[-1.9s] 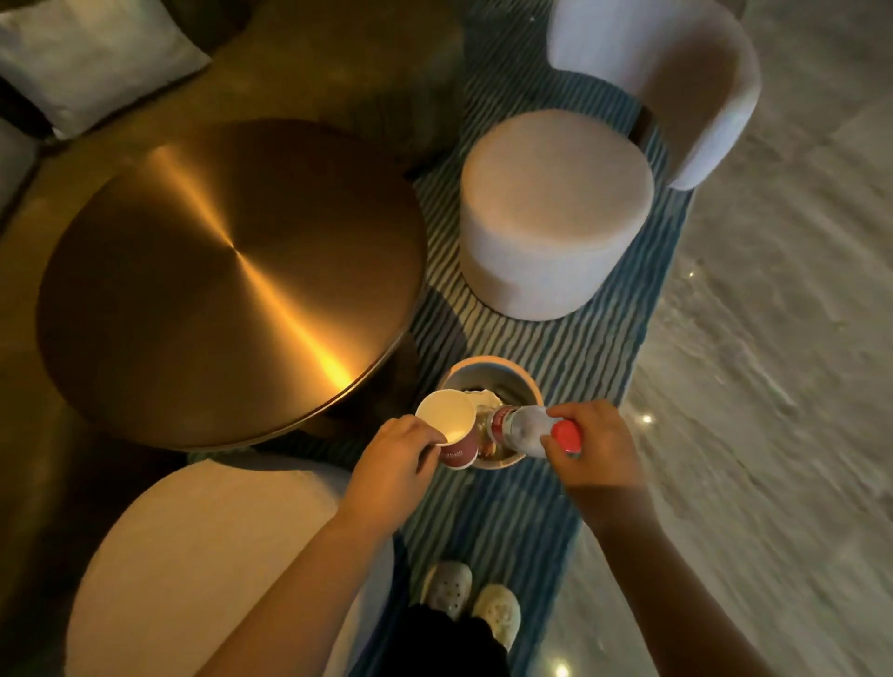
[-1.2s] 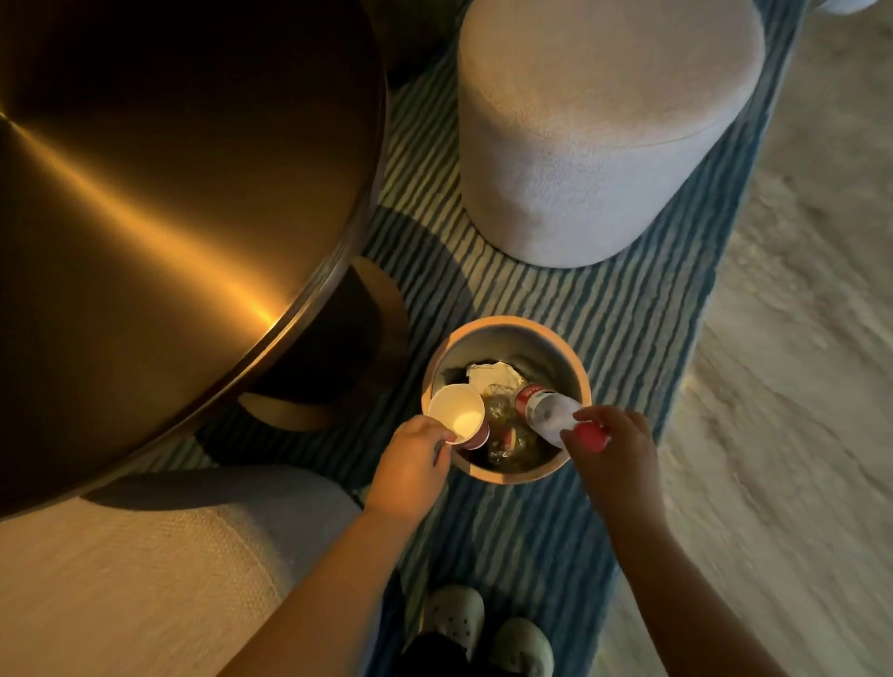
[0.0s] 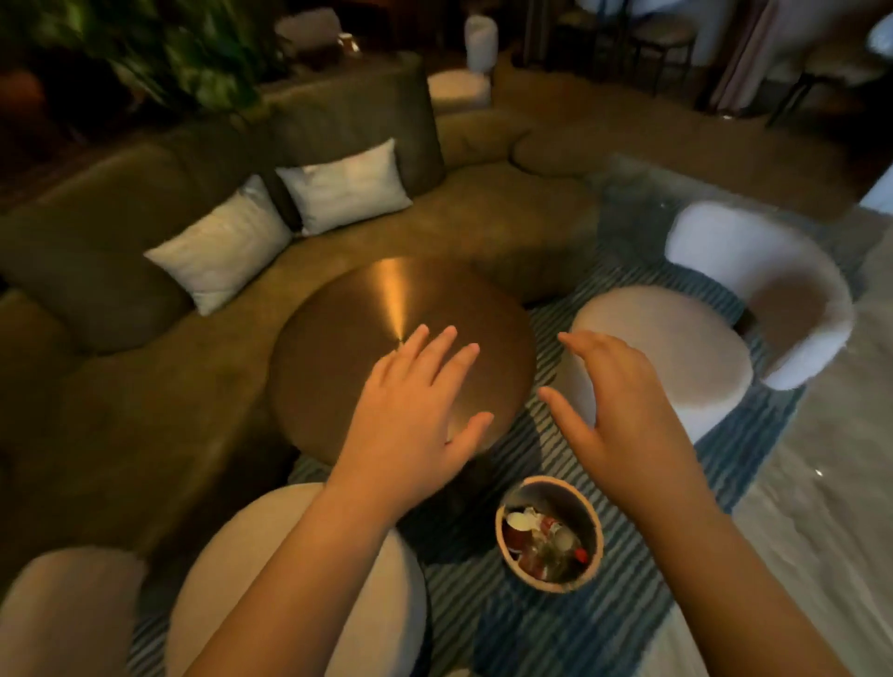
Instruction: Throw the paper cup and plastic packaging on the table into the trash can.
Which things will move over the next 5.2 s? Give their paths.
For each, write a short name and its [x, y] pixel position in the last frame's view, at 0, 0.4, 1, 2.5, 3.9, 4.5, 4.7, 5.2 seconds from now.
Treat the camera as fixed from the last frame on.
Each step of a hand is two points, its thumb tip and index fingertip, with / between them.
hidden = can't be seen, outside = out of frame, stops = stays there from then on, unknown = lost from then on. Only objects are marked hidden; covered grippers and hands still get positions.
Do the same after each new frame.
left hand: [488, 413]/[472, 344] outside unknown
right hand: [539, 389]/[556, 335] outside/[19, 413] unknown

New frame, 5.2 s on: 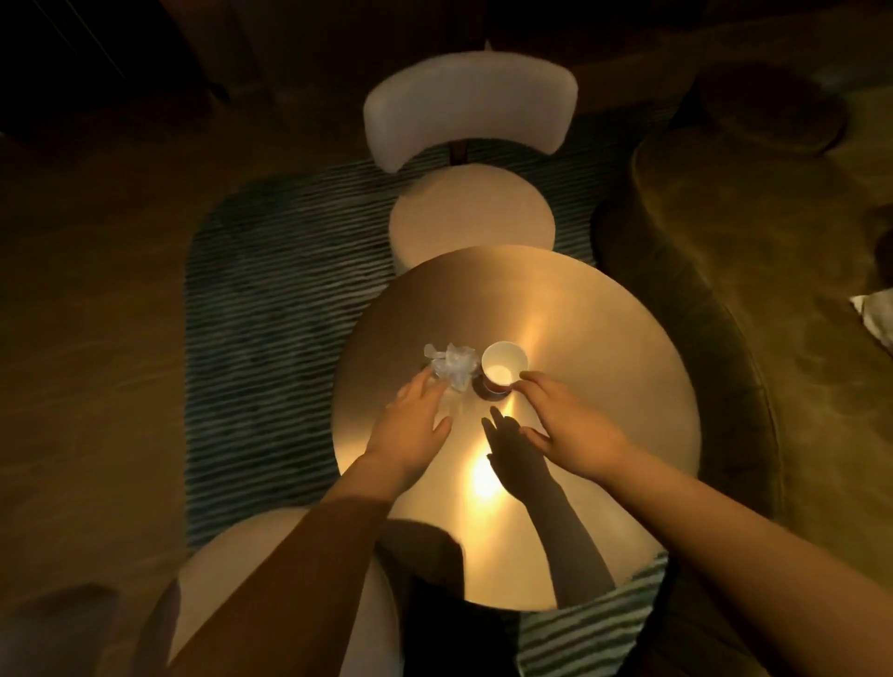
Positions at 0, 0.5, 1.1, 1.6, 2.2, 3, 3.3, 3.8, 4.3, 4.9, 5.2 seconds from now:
crumpled clear plastic packaging: [452, 366] [458, 364] [528, 391] outside hidden hidden hidden hidden hidden hidden hidden
red paper cup: [502, 368] [505, 368] [593, 381] outside hidden hidden hidden hidden hidden hidden hidden
left hand: [452, 410]/[451, 370] [469, 385]/[468, 356] [519, 370]/[526, 354] outside unknown
right hand: [516, 423]/[509, 381] [514, 408]/[507, 381] [604, 409]/[606, 396] outside unknown

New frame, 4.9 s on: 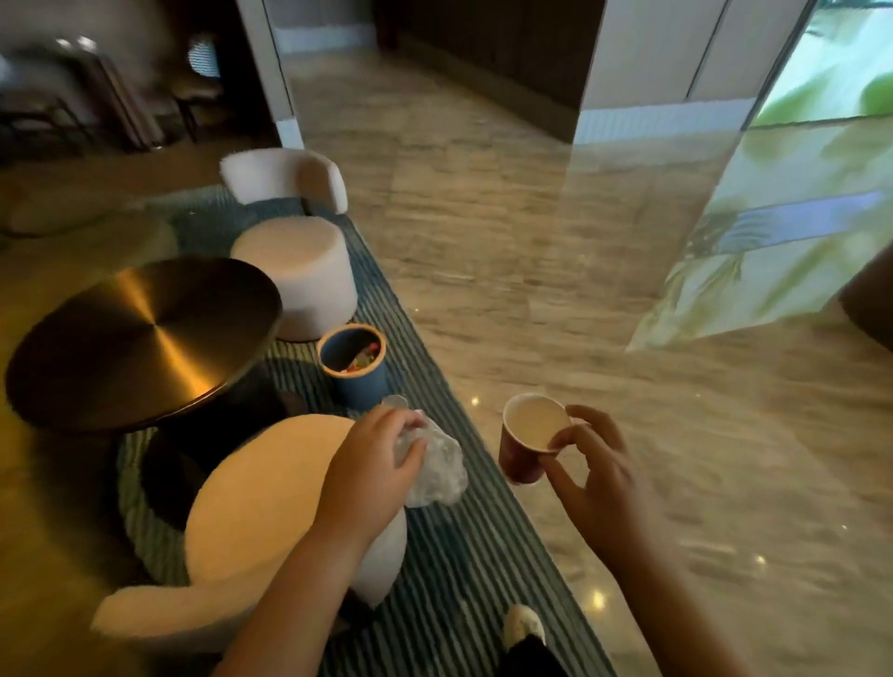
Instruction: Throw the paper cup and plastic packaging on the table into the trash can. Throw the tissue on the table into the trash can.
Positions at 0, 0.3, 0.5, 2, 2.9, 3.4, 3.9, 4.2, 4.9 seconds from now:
crumpled clear plastic packaging: [434, 461] [448, 328] [409, 299] [356, 291] [343, 314] [336, 162] hidden hidden hidden
red paper cup: [532, 437] [518, 302] [468, 280] [357, 262] [337, 287] [337, 287] hidden hidden hidden
left hand: [424, 436]/[429, 420] [426, 334]/[430, 328] [386, 314]/[392, 306] [338, 293]/[343, 291] [346, 317]/[341, 318] [308, 114]/[288, 106] [342, 3]/outside outside outside
right hand: [539, 464]/[549, 451] [527, 325]/[532, 315] [480, 297]/[481, 287] [366, 264]/[364, 263] [362, 291]/[356, 293] [319, 104]/[311, 90] [361, 5]/outside outside outside

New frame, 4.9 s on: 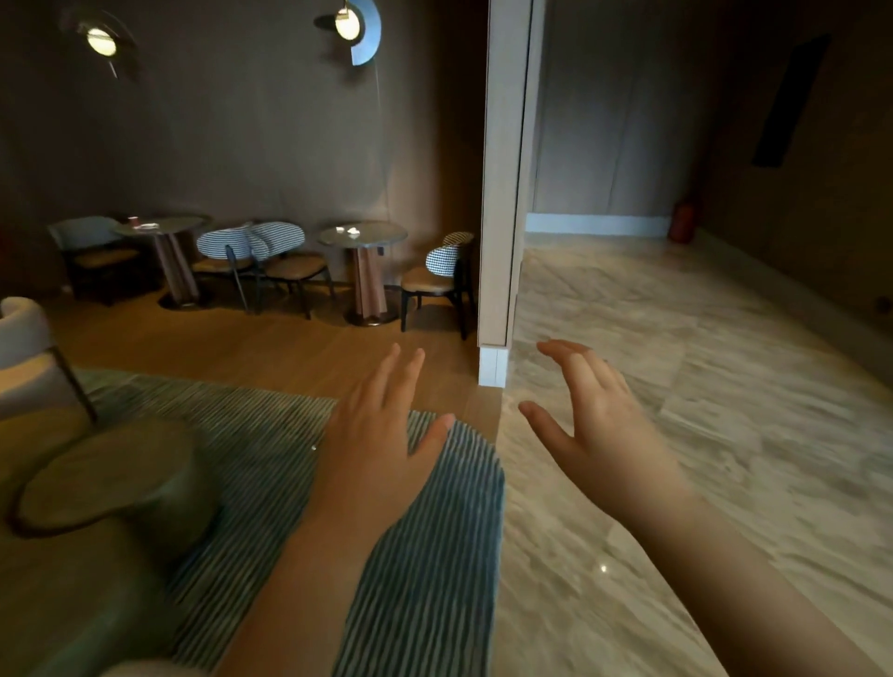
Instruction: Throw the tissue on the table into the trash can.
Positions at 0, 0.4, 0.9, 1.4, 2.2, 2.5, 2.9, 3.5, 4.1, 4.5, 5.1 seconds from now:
left hand: [452, 409]/[421, 340] [435, 294]/[416, 268] [388, 258]/[372, 242] [386, 228]/[375, 216] [387, 213]/[378, 205] [364, 210]/[355, 203] [356, 207]/[348, 200] [339, 198]/[333, 192] [327, 204]/[324, 200] [334, 211]/[333, 207] [340, 226]/[343, 225]
right hand: [519, 400]/[534, 338] [478, 292]/[487, 266] [409, 259]/[412, 243] [402, 232]/[404, 217] [399, 213]/[398, 204] [378, 210]/[376, 203] [368, 211]/[368, 205] [351, 206]/[352, 202] [343, 211]/[345, 208] [347, 218]/[349, 215] [347, 230]/[351, 229]

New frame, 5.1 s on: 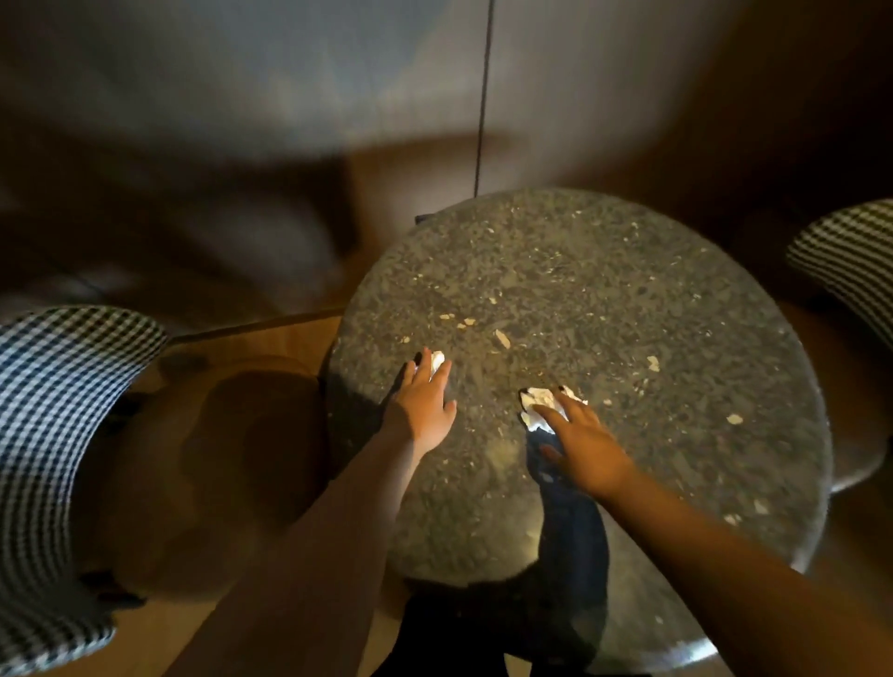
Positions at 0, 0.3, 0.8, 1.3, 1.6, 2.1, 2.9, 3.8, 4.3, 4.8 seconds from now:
small crumpled white tissue: [435, 362] [451, 382] [561, 422] hidden hidden hidden hidden hidden hidden hidden
large crumpled white tissue: [546, 406] [559, 438] [647, 475] hidden hidden hidden hidden hidden hidden hidden
left hand: [451, 396]/[444, 355] [451, 403]/[457, 368] [560, 437]/[571, 416] unknown
right hand: [538, 443]/[534, 398] [556, 470]/[557, 430] [650, 504]/[648, 467] unknown

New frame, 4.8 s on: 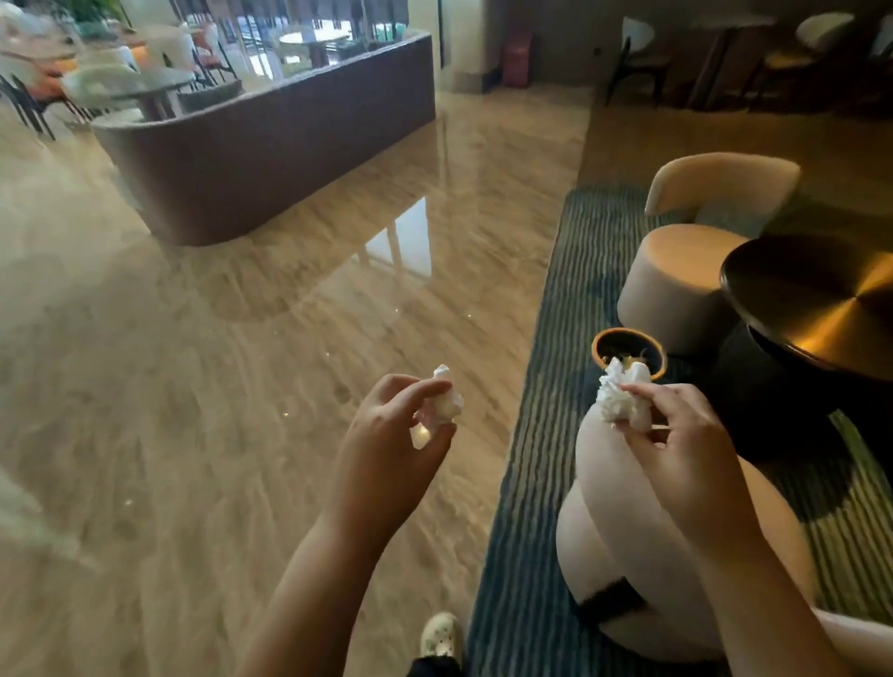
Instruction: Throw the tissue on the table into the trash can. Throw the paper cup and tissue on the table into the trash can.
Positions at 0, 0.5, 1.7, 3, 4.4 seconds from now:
small crumpled white tissue: [441, 399] [529, 231] [655, 203] [674, 210] hidden
large crumpled white tissue: [624, 394] [626, 269] [679, 221] [669, 222] hidden
left hand: [452, 423]/[450, 381] [532, 236]/[537, 215] [658, 192]/[668, 187] [701, 202]/[717, 195] [841, 22]/outside
right hand: [613, 423]/[619, 384] [617, 286]/[627, 262] [670, 225]/[681, 218] [708, 215]/[729, 211] [811, 173]/outside

